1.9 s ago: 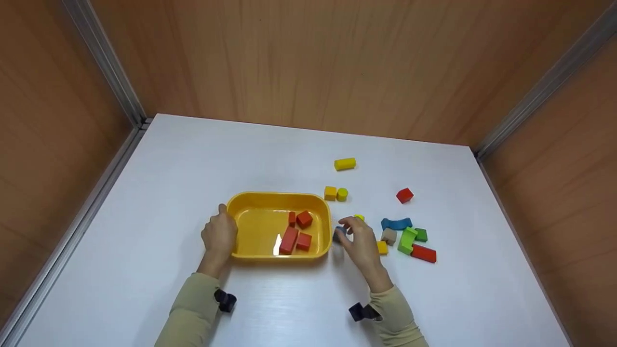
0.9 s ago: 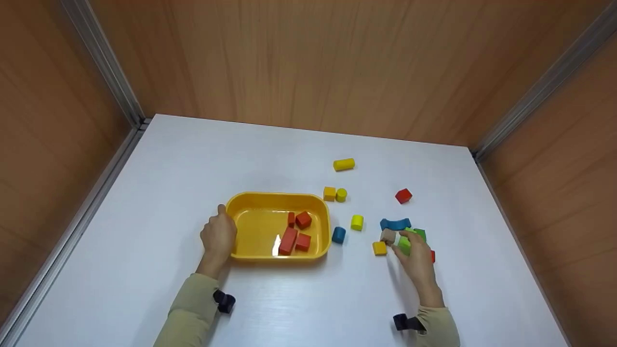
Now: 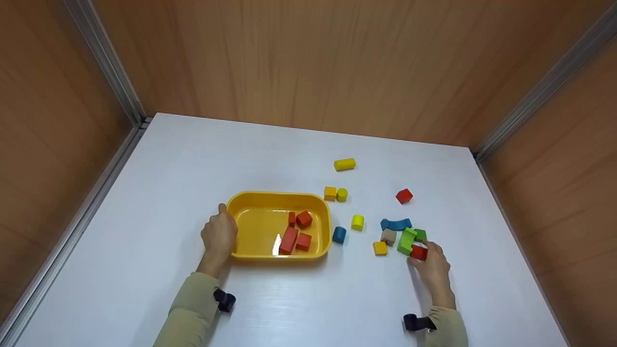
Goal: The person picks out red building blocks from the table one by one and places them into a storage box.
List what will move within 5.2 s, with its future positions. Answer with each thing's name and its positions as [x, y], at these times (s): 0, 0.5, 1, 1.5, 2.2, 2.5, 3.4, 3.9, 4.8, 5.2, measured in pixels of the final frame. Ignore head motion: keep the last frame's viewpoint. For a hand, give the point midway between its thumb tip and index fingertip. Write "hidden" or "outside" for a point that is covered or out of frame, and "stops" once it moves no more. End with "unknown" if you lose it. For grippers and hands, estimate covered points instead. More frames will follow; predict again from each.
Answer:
long red rectangular block: [421, 254] [421, 253] [421, 253] [422, 250] [409, 241] [400, 236] [344, 222] [309, 218] [274, 224] [268, 229]
right hand: [413, 251] [411, 251] [412, 252] [413, 249] [399, 240] [389, 235] [333, 222] [300, 219] [265, 225] [260, 230]

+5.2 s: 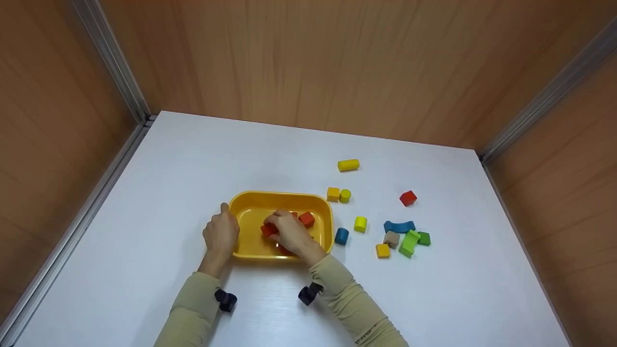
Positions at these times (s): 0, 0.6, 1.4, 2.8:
right hand: [262, 230] [262, 240] [262, 231] [334, 193]

